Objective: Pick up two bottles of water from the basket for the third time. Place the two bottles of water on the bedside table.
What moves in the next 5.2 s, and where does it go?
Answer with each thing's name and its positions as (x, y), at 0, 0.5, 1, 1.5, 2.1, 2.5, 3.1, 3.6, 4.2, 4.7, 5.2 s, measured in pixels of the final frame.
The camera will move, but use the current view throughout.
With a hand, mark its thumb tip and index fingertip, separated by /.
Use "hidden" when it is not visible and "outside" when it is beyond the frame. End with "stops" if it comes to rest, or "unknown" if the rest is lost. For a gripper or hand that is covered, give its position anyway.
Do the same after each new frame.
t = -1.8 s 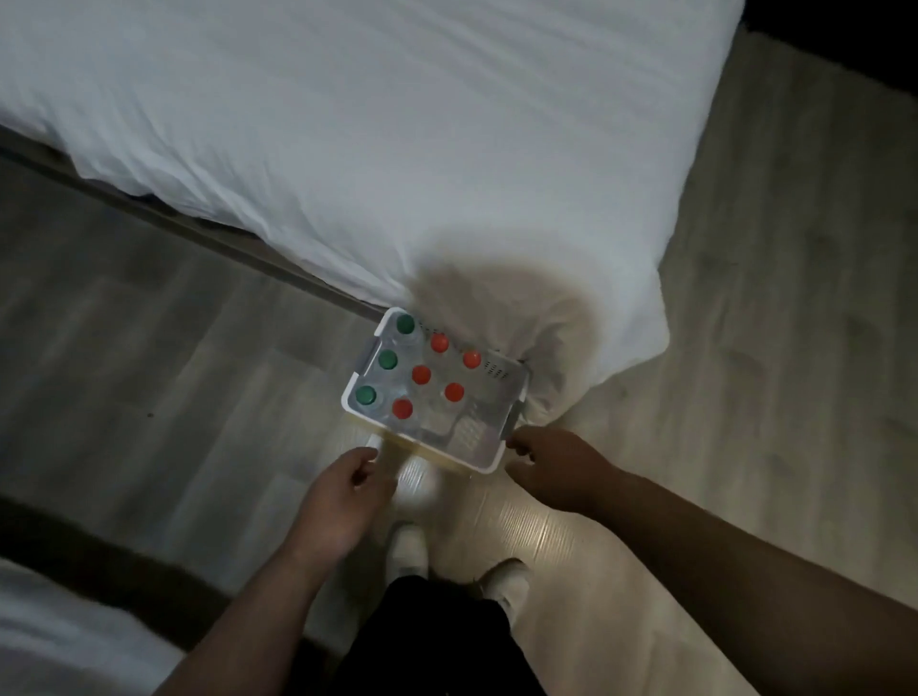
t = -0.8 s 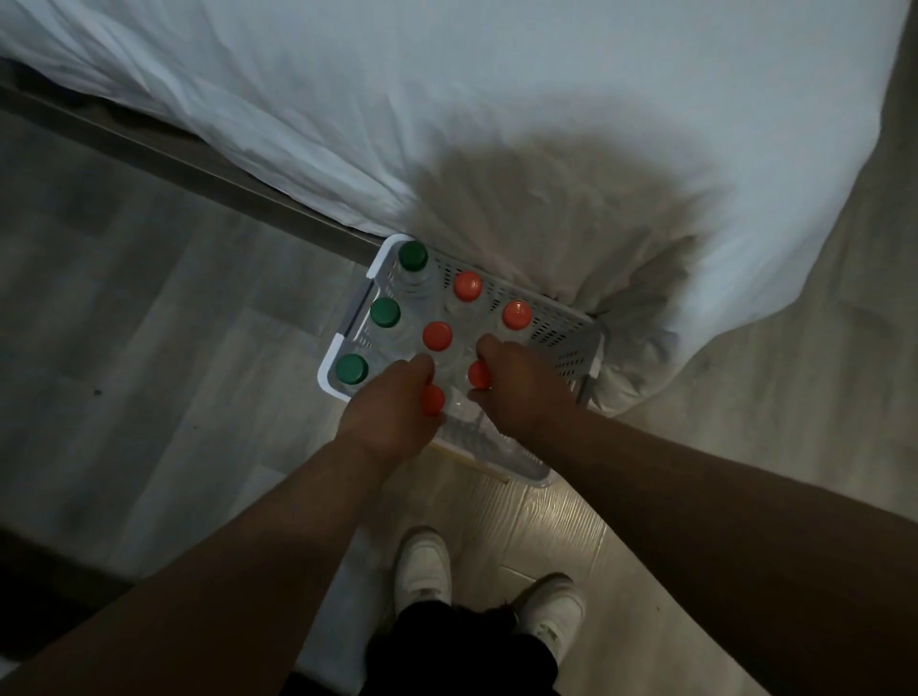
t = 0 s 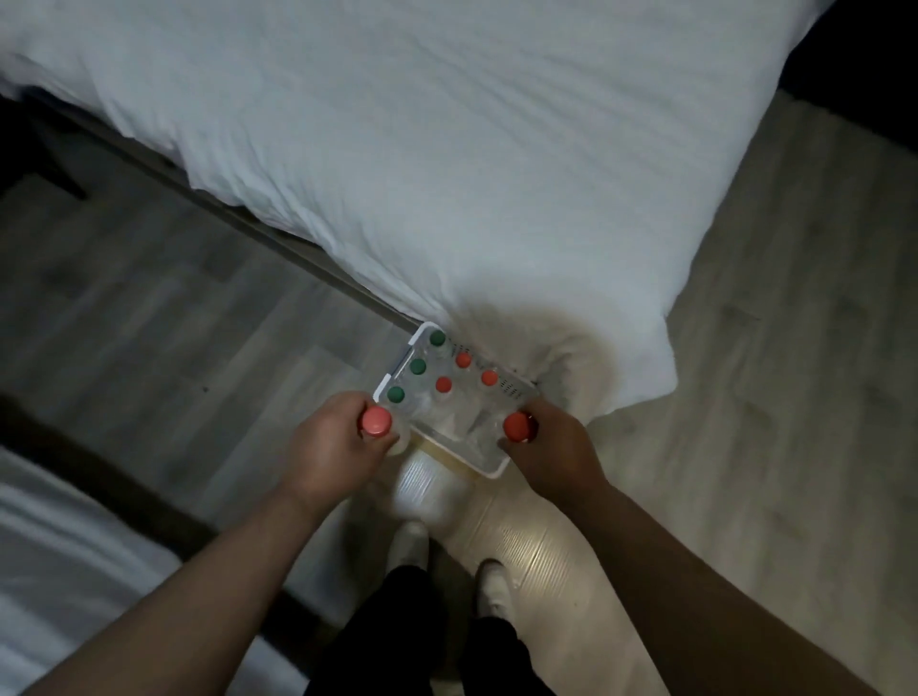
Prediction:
clear water bottle with red cap: (384, 432) outside hidden hidden hidden hidden hidden hidden hidden outside outside
clear water bottle with red cap: (512, 435) (539, 683) hidden hidden hidden hidden hidden hidden outside outside outside
left hand: (395, 436)/(375, 425) (282, 640)/(231, 657) unknown
right hand: (499, 442)/(511, 426) (518, 591)/(544, 560) unknown

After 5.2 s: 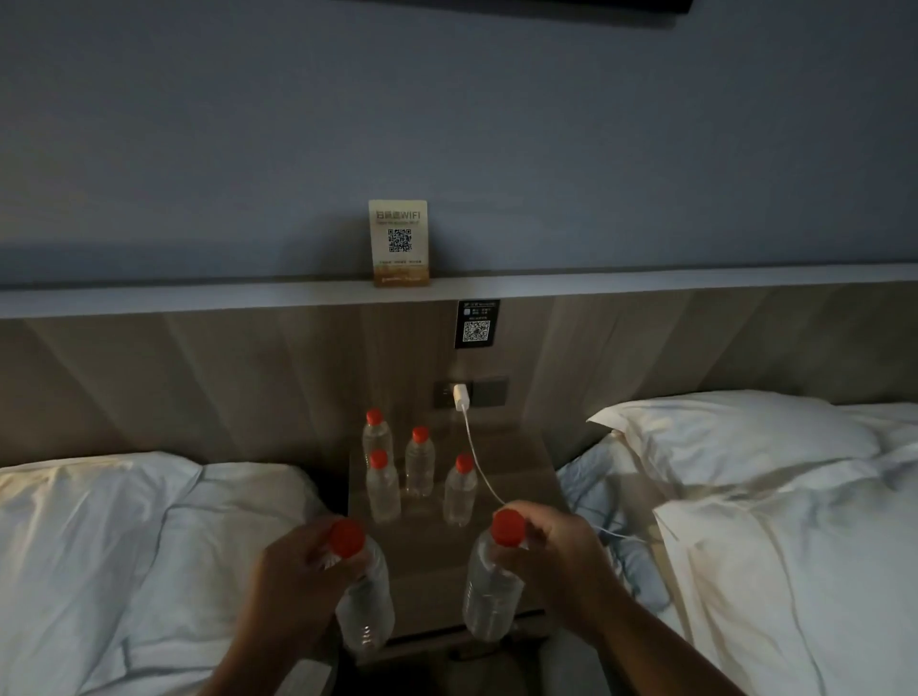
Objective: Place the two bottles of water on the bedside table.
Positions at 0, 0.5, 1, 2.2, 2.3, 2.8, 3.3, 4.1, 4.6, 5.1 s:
clear water bottle with red cap: (361, 591) (378, 525) (376, 534) (373, 531) (374, 530) (370, 520) (373, 529) (373, 529) hidden hidden
clear water bottle with red cap: (495, 578) (465, 525) (437, 527) (421, 504) (421, 503) (419, 497) (422, 500) (422, 500) hidden hidden
left hand: (368, 565)/(367, 541) (387, 508)/(381, 492) (385, 520)/(373, 514) (389, 524)/(379, 503) (389, 524)/(381, 504) (382, 509)/(372, 489) (344, 533)/(350, 515) (589, 563)/(588, 547) outside outside
right hand: (488, 549)/(499, 551) (451, 504)/(461, 492) (436, 500)/(435, 513) (414, 496)/(416, 475) (413, 494)/(418, 476) (414, 482)/(420, 461) (464, 506)/(464, 486) (744, 616)/(749, 609) outside outside

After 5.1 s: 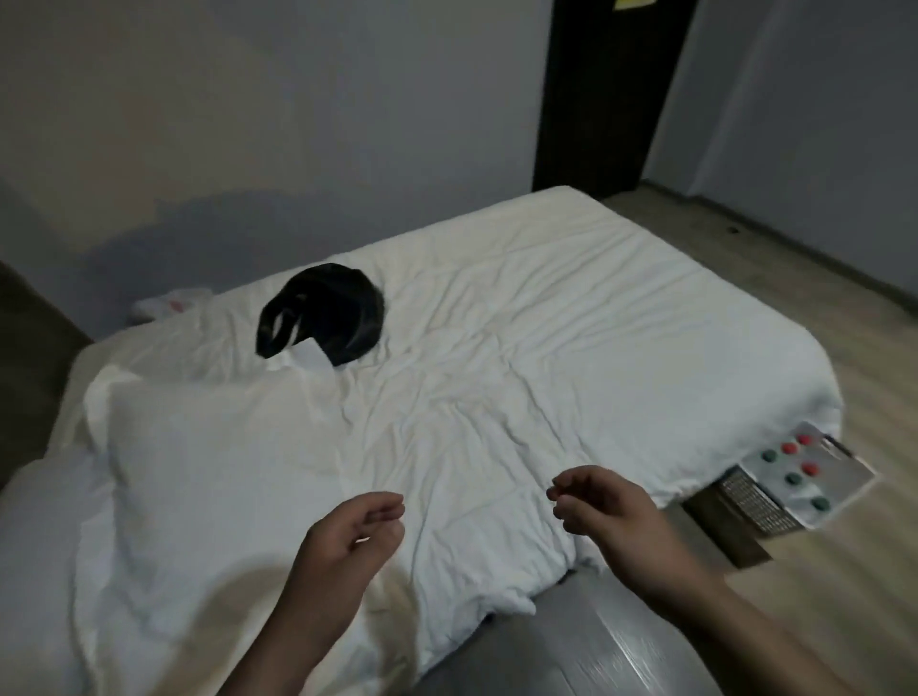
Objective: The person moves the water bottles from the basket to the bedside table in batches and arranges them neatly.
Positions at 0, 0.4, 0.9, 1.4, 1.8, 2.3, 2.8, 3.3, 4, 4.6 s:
left hand: (402, 533)/(407, 504) (557, 566)/(565, 550) outside outside outside outside outside outside outside outside
right hand: (556, 500)/(551, 491) (733, 627)/(730, 604) outside outside outside outside outside outside outside outside

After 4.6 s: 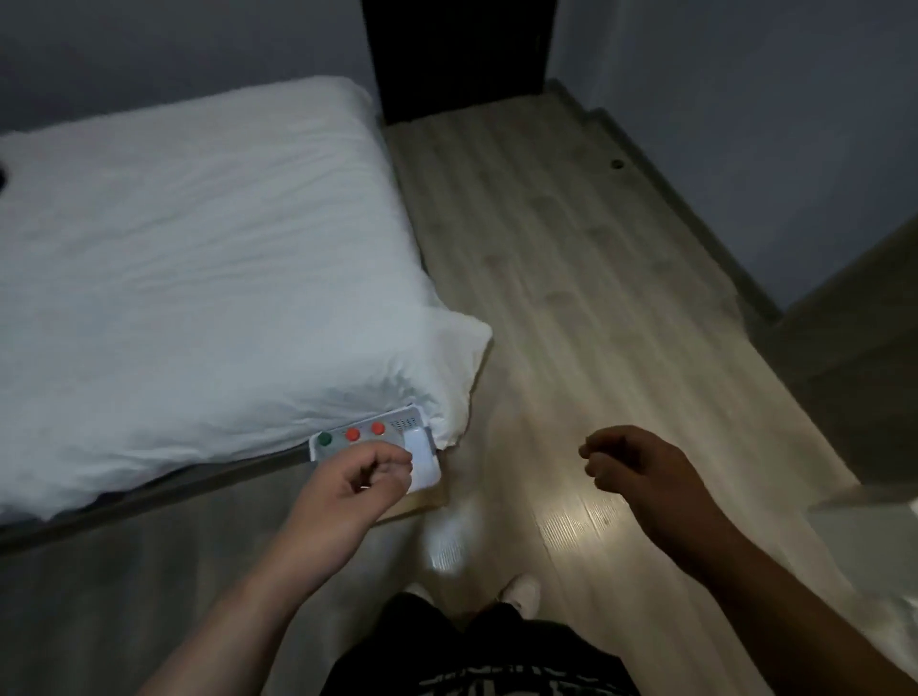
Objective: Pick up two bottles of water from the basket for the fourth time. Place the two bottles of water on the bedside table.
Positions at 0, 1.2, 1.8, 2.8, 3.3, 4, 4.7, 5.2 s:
clear water bottle with green cap: (335, 498) (335, 498) (338, 500) (331, 494) (306, 492) outside outside outside
clear water bottle with red cap: (379, 432) (379, 432) (382, 433) (395, 427) (371, 423) (241, 508) outside outside
left hand: (413, 482)/(418, 471) (341, 485)/(341, 494) (341, 494)/(337, 488) (336, 485)/(323, 489) (290, 484)/(272, 475) outside outside outside
right hand: (590, 462)/(583, 450) (410, 431)/(408, 428) (384, 442)/(375, 432) (387, 431)/(387, 421) (359, 418)/(349, 403) (164, 496)/(151, 496) outside outside

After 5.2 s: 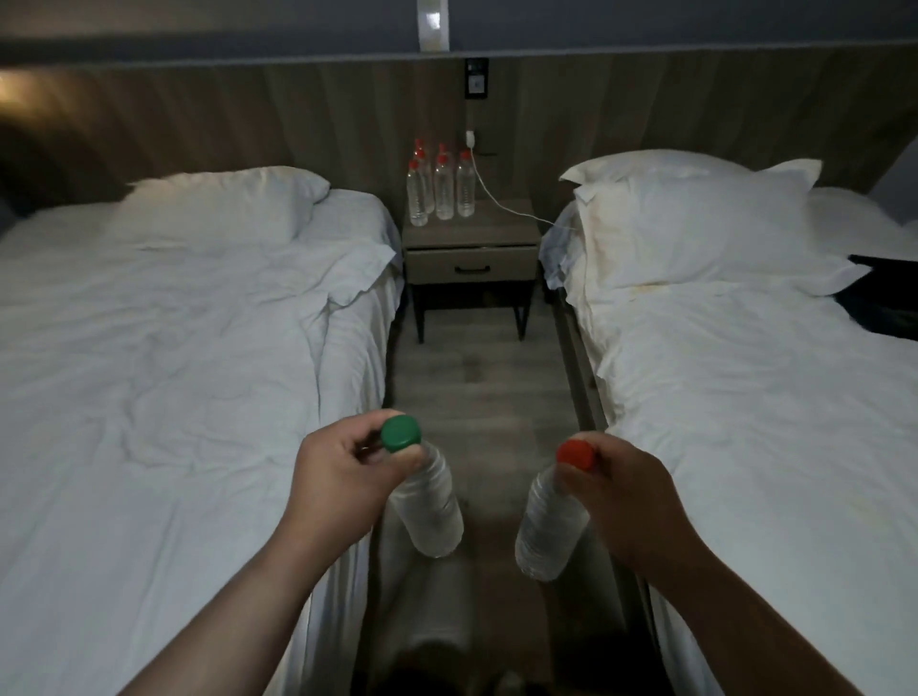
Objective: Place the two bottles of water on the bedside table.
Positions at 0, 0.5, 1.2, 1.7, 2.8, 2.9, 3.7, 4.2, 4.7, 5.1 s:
clear water bottle with green cap: (423, 491) (370, 377) (411, 244) (458, 156) (426, 131) (426, 139) (419, 184) (413, 191) stops
clear water bottle with red cap: (554, 514) (493, 387) (498, 256) (542, 185) (495, 140) (493, 141) (449, 180) (443, 191) (436, 183) (436, 185)
left hand: (428, 452)/(425, 428) (363, 351)/(363, 321) (409, 225)/(407, 208) (453, 137)/(449, 129) (424, 115)/(419, 119) (426, 123)/(419, 129) (422, 178)/(416, 175) (422, 186)/(412, 181) stops
right hand: (555, 465)/(561, 470) (485, 351)/(485, 341) (504, 232)/(502, 214) (539, 158)/(540, 148) (491, 120)/(495, 116) (485, 122)/(490, 120) (446, 169)/(447, 168) (439, 187)/(437, 183) (433, 178)/(434, 170) (432, 177)/(433, 171)

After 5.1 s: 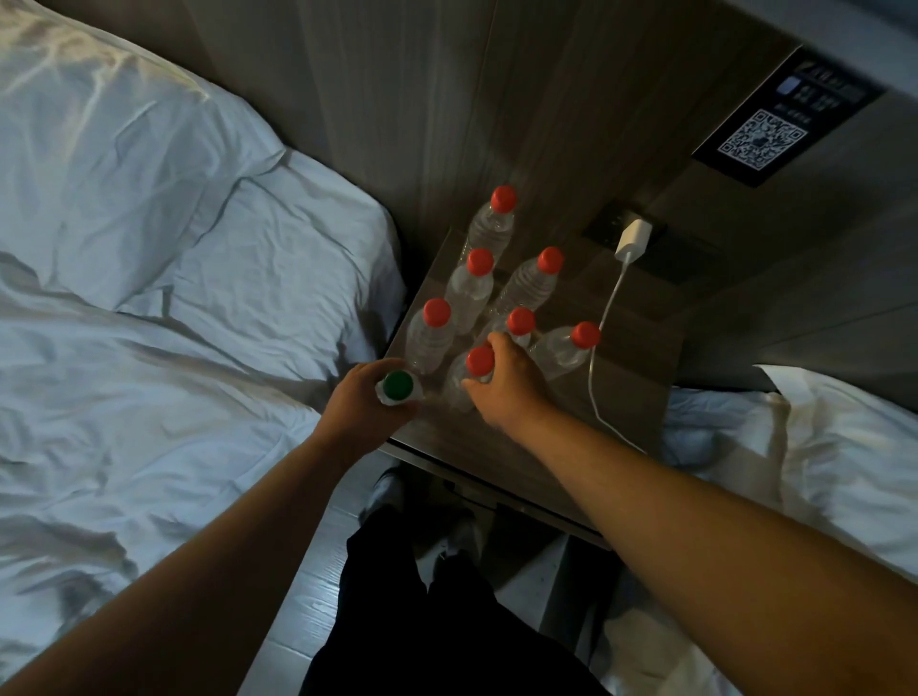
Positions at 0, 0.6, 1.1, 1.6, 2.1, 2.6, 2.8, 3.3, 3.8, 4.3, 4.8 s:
left hand: (424, 408)/(411, 369) (368, 468)/(371, 447) outside outside unknown
right hand: (461, 378)/(475, 349) (555, 457)/(560, 435) (466, 635)/(446, 568) outside unknown

